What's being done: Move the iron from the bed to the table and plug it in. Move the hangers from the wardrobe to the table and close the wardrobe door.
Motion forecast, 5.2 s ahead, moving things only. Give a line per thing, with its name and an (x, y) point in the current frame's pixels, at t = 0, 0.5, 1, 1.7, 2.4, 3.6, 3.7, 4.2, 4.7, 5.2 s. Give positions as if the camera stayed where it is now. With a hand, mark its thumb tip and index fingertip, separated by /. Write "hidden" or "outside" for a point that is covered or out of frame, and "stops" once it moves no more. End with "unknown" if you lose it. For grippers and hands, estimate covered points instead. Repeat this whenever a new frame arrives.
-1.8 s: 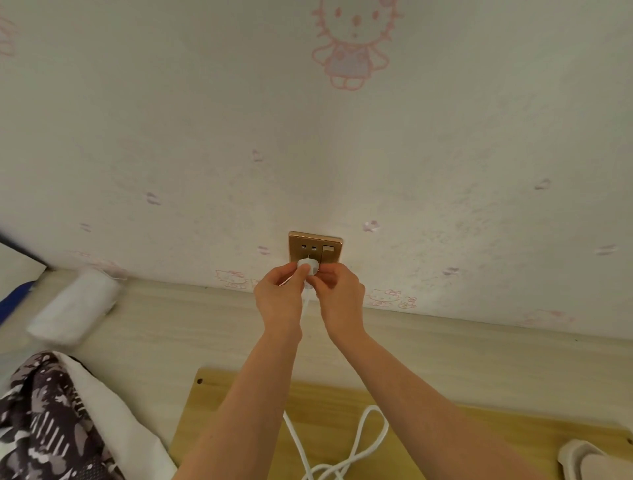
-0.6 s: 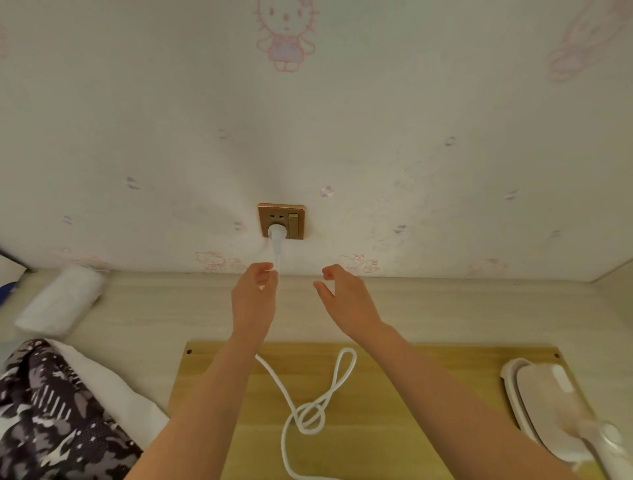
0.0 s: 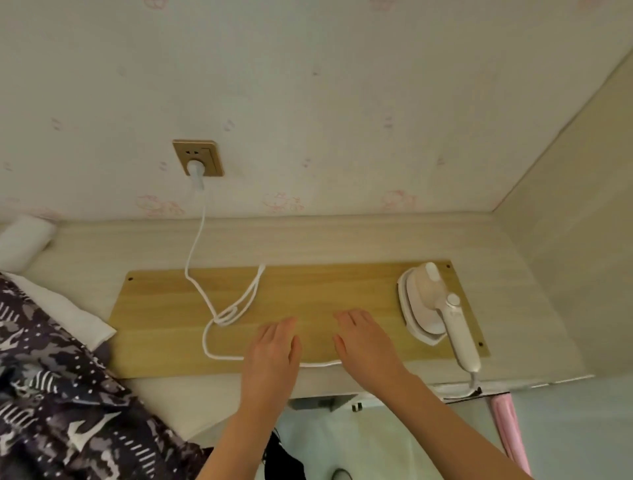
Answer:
left hand: (298, 342)/(298, 324) (373, 477)/(373, 438) outside outside outside outside outside outside outside outside
right hand: (335, 330)/(333, 311) (430, 473)/(426, 437) outside outside outside outside outside outside outside outside

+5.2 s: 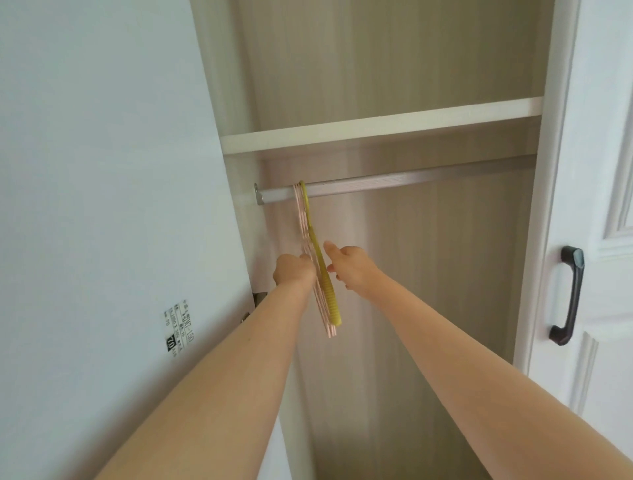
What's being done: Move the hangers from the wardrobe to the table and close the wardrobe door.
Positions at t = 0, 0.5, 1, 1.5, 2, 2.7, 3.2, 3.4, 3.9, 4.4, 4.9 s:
bunch of yellow and pink hangers: (315, 255) (320, 259) (324, 255) (324, 237) (362, 280) outside hidden hidden hidden hidden hidden
left hand: (302, 254)/(307, 264) (315, 269)/(317, 266) (327, 265)/(321, 264) (318, 246)/(323, 243) (354, 293)/(357, 292) outside unknown
right hand: (327, 242)/(329, 268) (326, 276)/(323, 278) (341, 260)/(337, 265) (358, 242)/(351, 245) (405, 296)/(413, 315) outside unknown

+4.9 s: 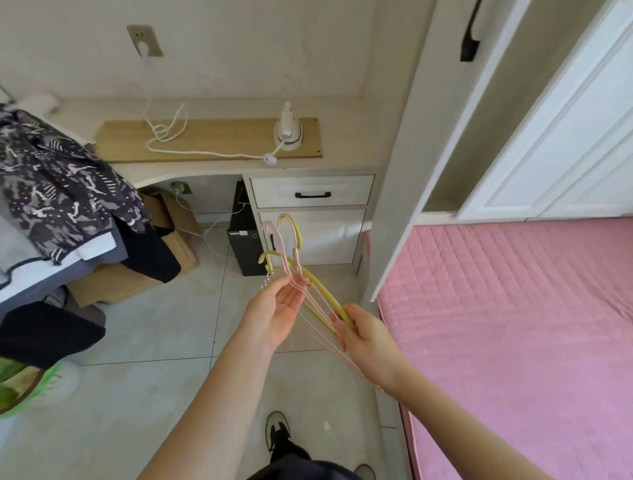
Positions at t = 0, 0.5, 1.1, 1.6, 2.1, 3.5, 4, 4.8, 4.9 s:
bunch of yellow and pink hangers: (307, 289) (260, 261) (313, 206) (339, 163) (333, 124) (355, 109) (353, 122) (353, 130) (353, 131)
left hand: (292, 276)/(298, 273) (251, 241)/(256, 238) (314, 185)/(317, 184) (340, 136)/(343, 137) (331, 90)/(325, 98) (329, 88)/(333, 84) (324, 110)/(325, 113) (317, 135)/(325, 120) (317, 135)/(325, 121)
right hand: (335, 317)/(339, 332) (278, 290)/(273, 292) (316, 198)/(310, 208) (334, 154)/(330, 158) (326, 114)/(324, 119) (354, 126)/(349, 129) (351, 136)/(348, 139) (348, 142)/(344, 143) (349, 141)/(346, 144)

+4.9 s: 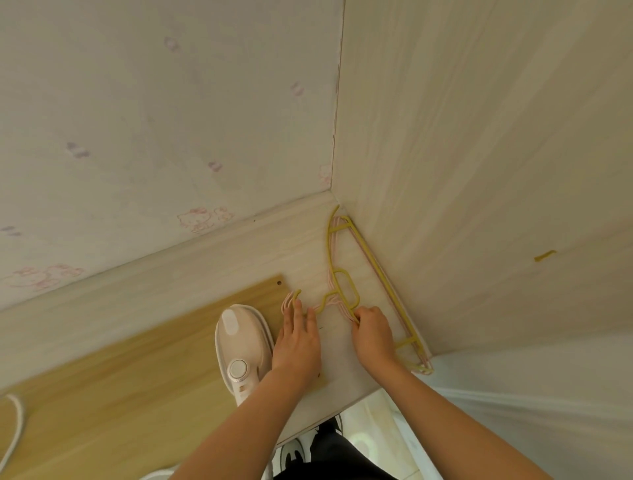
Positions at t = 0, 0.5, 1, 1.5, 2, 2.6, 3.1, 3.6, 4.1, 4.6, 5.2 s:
bunch of yellow and pink hangers: (354, 288) (357, 300) stops
white wardrobe door with black handle: (564, 411) (564, 411) (564, 411) (564, 411) (564, 411) (564, 411) outside outside outside outside outside
left hand: (306, 344)/(307, 301) (314, 357)/(308, 301) (328, 355)/(341, 319) (374, 460)/(389, 442) outside unknown
right hand: (359, 319)/(353, 323) (359, 324)/(360, 315) (371, 376)/(380, 349) outside outside unknown

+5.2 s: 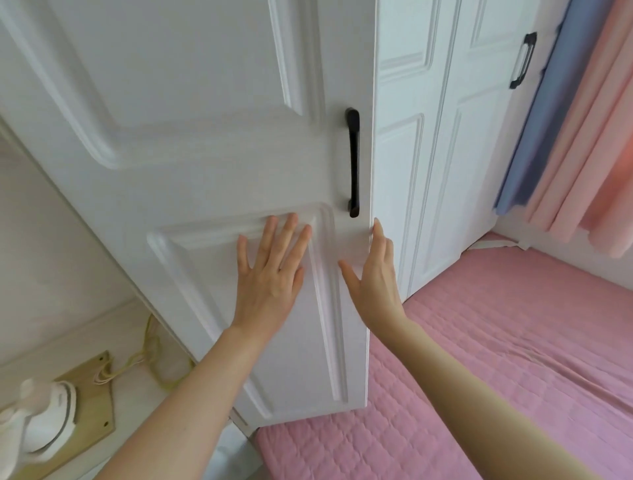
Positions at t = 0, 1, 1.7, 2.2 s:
white wardrobe door with black handle: (228, 188) (211, 163) (204, 159) (200, 177)
left hand: (296, 264)/(302, 224) (259, 218)/(256, 189) (262, 220)/(258, 189) (239, 250)/(244, 209)
right hand: (343, 260)/(376, 218) (279, 229)/(291, 191) (271, 226)/(287, 189) (278, 244)/(290, 201)

